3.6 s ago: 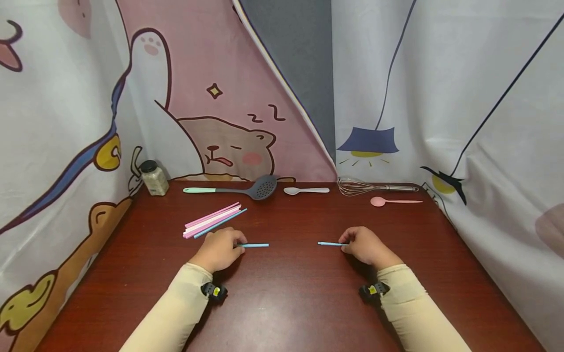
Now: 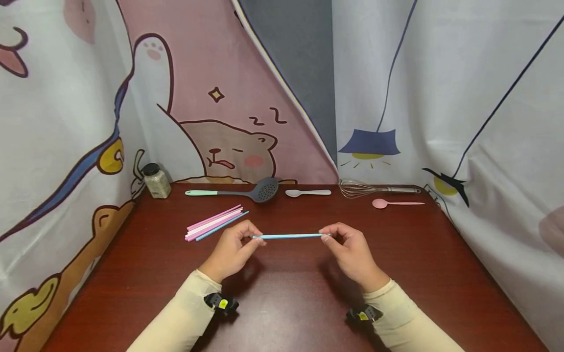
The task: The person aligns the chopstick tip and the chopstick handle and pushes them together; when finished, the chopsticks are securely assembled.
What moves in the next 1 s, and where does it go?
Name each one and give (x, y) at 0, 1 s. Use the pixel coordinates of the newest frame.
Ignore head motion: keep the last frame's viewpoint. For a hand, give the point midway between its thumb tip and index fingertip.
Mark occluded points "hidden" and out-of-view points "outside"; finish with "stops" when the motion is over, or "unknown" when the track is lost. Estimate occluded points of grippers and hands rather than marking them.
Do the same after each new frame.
blue chopstick handle piece: (277, 237) (230, 233)
blue chopstick tip piece: (308, 236) (255, 228)
left hand: (267, 239) (222, 238)

